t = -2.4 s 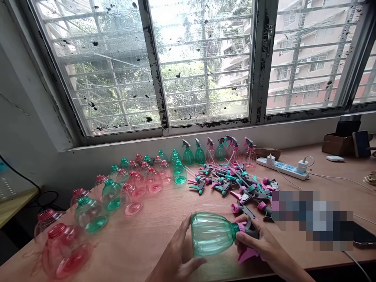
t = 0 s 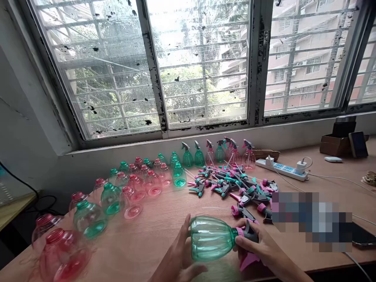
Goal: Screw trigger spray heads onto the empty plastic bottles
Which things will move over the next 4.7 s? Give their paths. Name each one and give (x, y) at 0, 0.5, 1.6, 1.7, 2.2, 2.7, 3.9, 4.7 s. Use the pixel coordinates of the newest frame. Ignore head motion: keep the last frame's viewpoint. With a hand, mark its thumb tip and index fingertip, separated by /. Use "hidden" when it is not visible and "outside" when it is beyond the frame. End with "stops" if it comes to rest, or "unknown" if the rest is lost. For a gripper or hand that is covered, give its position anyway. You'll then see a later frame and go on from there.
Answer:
left hand: (204, 266)/(189, 215) (203, 267)/(190, 217) (202, 264)/(190, 217) (200, 257)/(190, 217) (200, 258)/(190, 216) (203, 267)/(192, 217) (202, 262)/(191, 217) (201, 258)/(189, 215)

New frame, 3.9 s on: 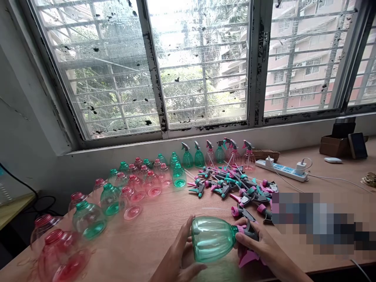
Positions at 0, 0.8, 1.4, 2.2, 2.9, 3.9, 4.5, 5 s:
right hand: (235, 231)/(237, 232) (234, 239)/(233, 230) (233, 239)/(232, 231) (233, 244)/(232, 234) (233, 243)/(233, 235) (234, 234)/(235, 232) stops

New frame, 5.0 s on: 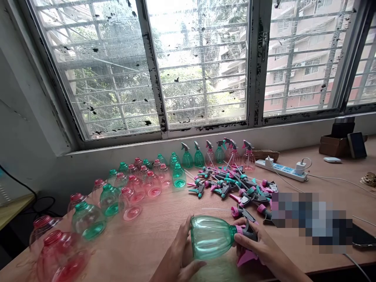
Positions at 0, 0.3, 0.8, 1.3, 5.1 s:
green plastic bottle: (212, 237) (211, 237) (212, 236) (212, 237) (256, 167)
pink and gray trigger spray head: (248, 239) (248, 241) (249, 242) (249, 245) (260, 153)
right hand: (234, 233)/(235, 232) (234, 238)/(234, 234) (234, 235)/(235, 236) (234, 234)/(237, 248) (242, 169)/(241, 161)

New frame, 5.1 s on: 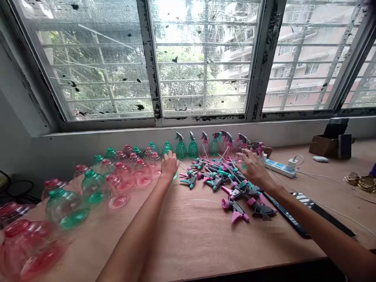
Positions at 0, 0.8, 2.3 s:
green plastic bottle: hidden (169, 224) (185, 229)
right hand: (235, 163)/(236, 155) (247, 188)/(245, 184) (239, 222)/(228, 212)

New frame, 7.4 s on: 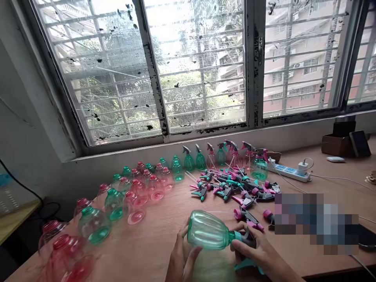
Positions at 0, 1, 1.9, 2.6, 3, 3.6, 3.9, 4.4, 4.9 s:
left hand: (196, 243)/(193, 227) (202, 249)/(191, 224) (201, 247)/(192, 226) (199, 246)/(192, 226) (201, 248)/(193, 230) (198, 244)/(193, 224) (199, 247)/(195, 233) (199, 246)/(194, 231) (197, 244)/(193, 227)

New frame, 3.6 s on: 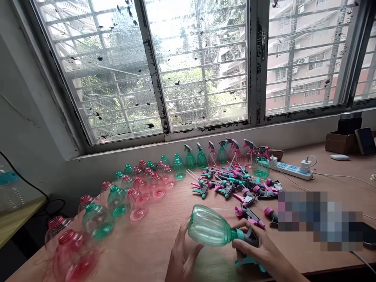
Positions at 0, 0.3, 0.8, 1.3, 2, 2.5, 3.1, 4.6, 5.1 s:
left hand: (199, 241)/(194, 221) (200, 243)/(196, 230) (200, 243)/(195, 228) (198, 241)/(194, 224) (201, 246)/(192, 222) (202, 246)/(193, 222) (202, 244)/(194, 224) (198, 240)/(194, 225) (200, 242)/(193, 221)

